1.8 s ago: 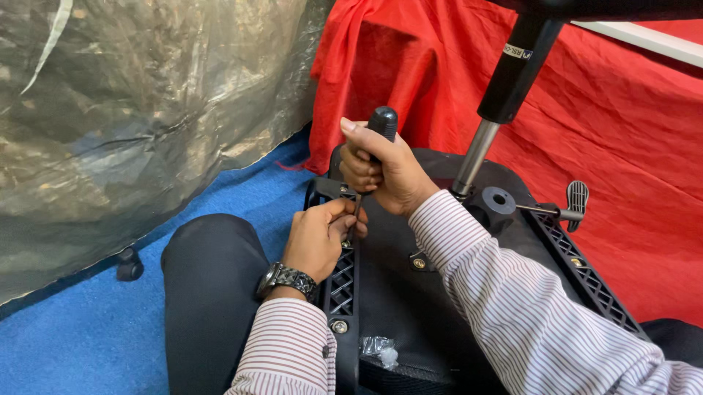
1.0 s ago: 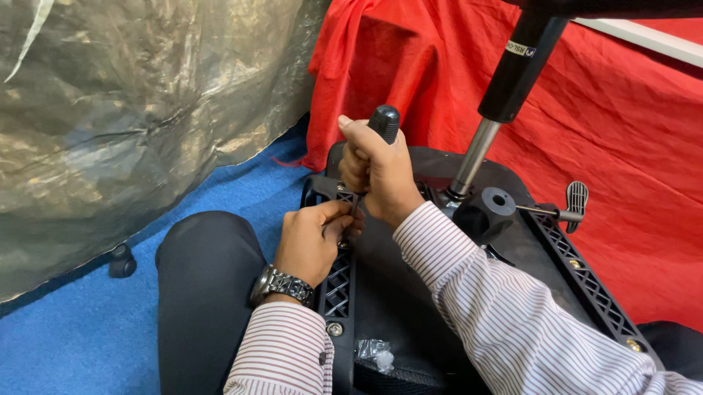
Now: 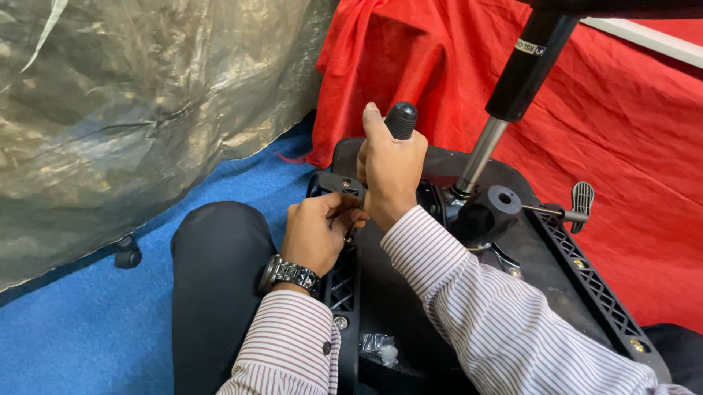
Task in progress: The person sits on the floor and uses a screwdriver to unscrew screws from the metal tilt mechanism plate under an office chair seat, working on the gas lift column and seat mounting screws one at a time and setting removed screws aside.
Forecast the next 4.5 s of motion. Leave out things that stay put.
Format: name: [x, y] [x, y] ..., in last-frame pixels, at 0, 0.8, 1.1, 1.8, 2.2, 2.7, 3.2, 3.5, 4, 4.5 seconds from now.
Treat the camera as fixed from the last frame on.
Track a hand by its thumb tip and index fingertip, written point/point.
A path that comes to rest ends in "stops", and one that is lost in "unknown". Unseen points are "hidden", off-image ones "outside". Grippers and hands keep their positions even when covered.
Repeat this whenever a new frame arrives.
black-handled screwdriver: [383, 157] [376, 153] [370, 151] [409, 133] [378, 100] [376, 106] [371, 107] [371, 108] [368, 109] [360, 104]
left hand: [348, 214]/[359, 204] [349, 210]/[360, 202] [347, 209]/[359, 202] [357, 191]/[362, 180] [353, 154]/[360, 140] [353, 159]/[364, 154] [354, 159]/[361, 152] [352, 160]/[359, 154] [350, 163]/[349, 152] [348, 159]/[354, 152]
right hand: [370, 111]/[379, 144] [350, 120]/[379, 146] [346, 124]/[374, 151] [403, 92]/[421, 128] [356, 74]/[377, 96] [359, 70]/[365, 89] [352, 75]/[369, 97] [352, 76]/[370, 97] [357, 67]/[357, 95] [338, 75]/[359, 95]

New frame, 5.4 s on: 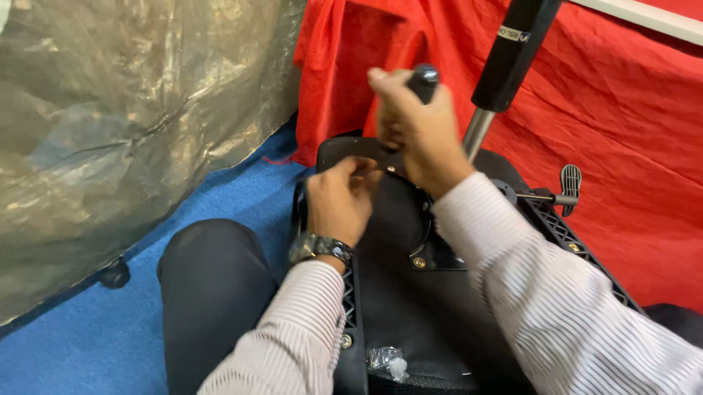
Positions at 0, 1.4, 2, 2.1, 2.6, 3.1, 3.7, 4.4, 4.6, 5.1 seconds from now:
black-handled screwdriver: [404, 118] [702, 220] [654, 216] [649, 215] [624, 200] [616, 203] [608, 194] [614, 196] [612, 196] [613, 201]
brass screw: hidden [589, 247] [589, 247] [589, 247] [589, 247] [575, 246] [572, 243] [574, 242] [573, 243] [567, 245]
left hand: [375, 175]/[369, 167] [484, 242]/[494, 208] [571, 236]/[572, 215] [561, 243]/[567, 225] [547, 246]/[547, 235] [544, 238]/[553, 234] [560, 238]/[554, 226] [556, 239]/[550, 225] [556, 238]/[549, 225] [577, 228]/[571, 224]
right hand: [379, 75]/[398, 106] outside [677, 166]/[680, 196] [671, 166]/[675, 194] [638, 153]/[646, 182] [619, 156]/[636, 183] [611, 149]/[626, 174] [619, 150]/[635, 177] [616, 149]/[631, 174] [626, 152]/[636, 176]

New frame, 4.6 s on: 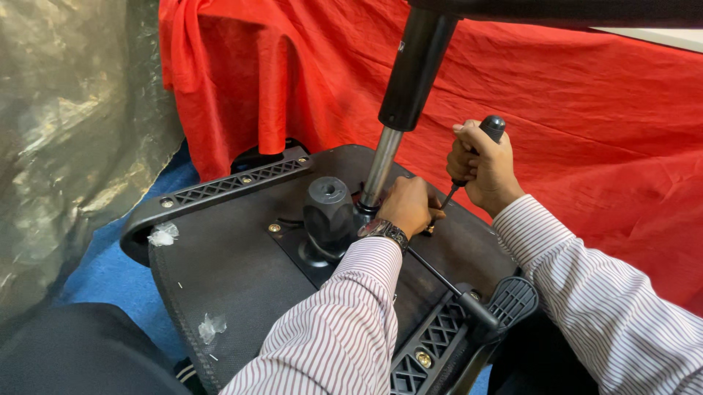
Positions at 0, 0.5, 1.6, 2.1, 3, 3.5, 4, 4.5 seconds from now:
black-handled screwdriver: [467, 170] [472, 174] [460, 165] [447, 163] [455, 165] [462, 165] stops
left hand: [441, 217]/[434, 206] [452, 205]/[448, 202] [445, 207]/[445, 212] [450, 207]/[441, 214] [454, 211]/[447, 215] [450, 210]/[444, 208] [448, 207]/[444, 204] [444, 207]/[444, 208]
right hand: [459, 127]/[477, 147] [470, 126]/[483, 147] [462, 165]/[453, 138] [444, 166]/[441, 138] [456, 165]/[448, 148] [461, 166]/[473, 152] [458, 168]/[451, 147] [453, 172]/[453, 154]

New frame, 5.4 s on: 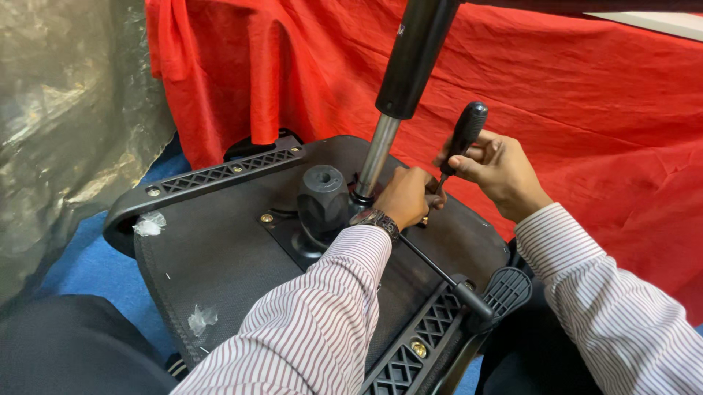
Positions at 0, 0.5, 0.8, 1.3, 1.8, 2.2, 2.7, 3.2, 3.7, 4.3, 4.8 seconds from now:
right hand: [449, 160]/[446, 146] [453, 153]/[449, 126] [454, 158]/[461, 142] [453, 161]/[453, 145] [449, 162]/[442, 146] [433, 157]/[439, 144] [448, 162]/[466, 153] [443, 168]/[460, 162] [443, 160]/[448, 136] [452, 157]/[455, 136] [442, 166]/[435, 142]

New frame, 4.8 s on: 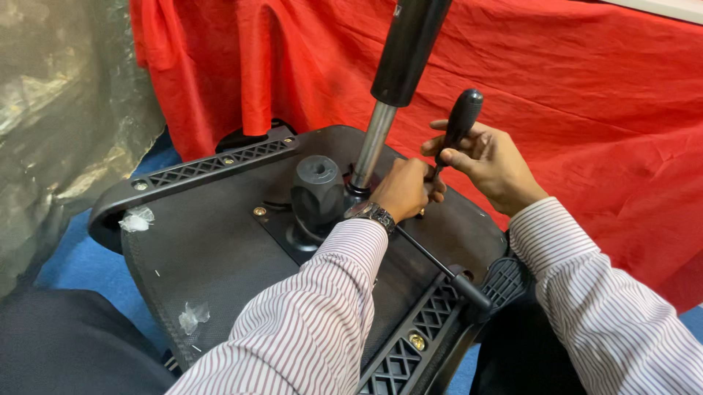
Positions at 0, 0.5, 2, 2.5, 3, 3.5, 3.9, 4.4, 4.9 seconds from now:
black-handled screwdriver: [449, 144] [435, 142] [461, 129] [461, 144] [461, 148] [452, 145] stops
left hand: [434, 188]/[438, 190] [434, 176]/[435, 186] [439, 169]/[444, 171] [435, 179]/[446, 184] [432, 185]/[438, 191] [433, 182]/[441, 188] [438, 182]/[442, 186] [435, 182]/[439, 188] [440, 179]/[444, 183]
right hand: [439, 155]/[431, 131] [433, 151]/[424, 122] [446, 129]/[454, 121] [443, 144]/[465, 132] [447, 148]/[477, 138] [437, 153]/[443, 138] [445, 151]/[434, 128] [434, 145]/[435, 121] [439, 155]/[452, 154]

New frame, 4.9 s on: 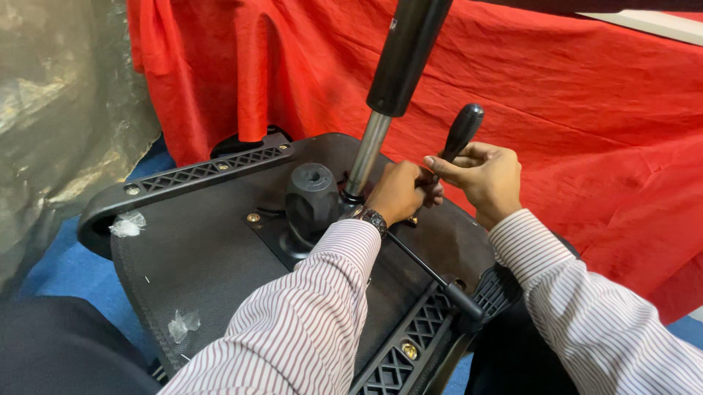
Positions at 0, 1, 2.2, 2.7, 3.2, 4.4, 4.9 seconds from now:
right hand: [433, 163]/[445, 162] [435, 157]/[446, 145] [444, 156]/[456, 142] [434, 153]/[439, 139] [437, 157]/[430, 140] [428, 164]/[428, 153] [436, 157]/[440, 139]

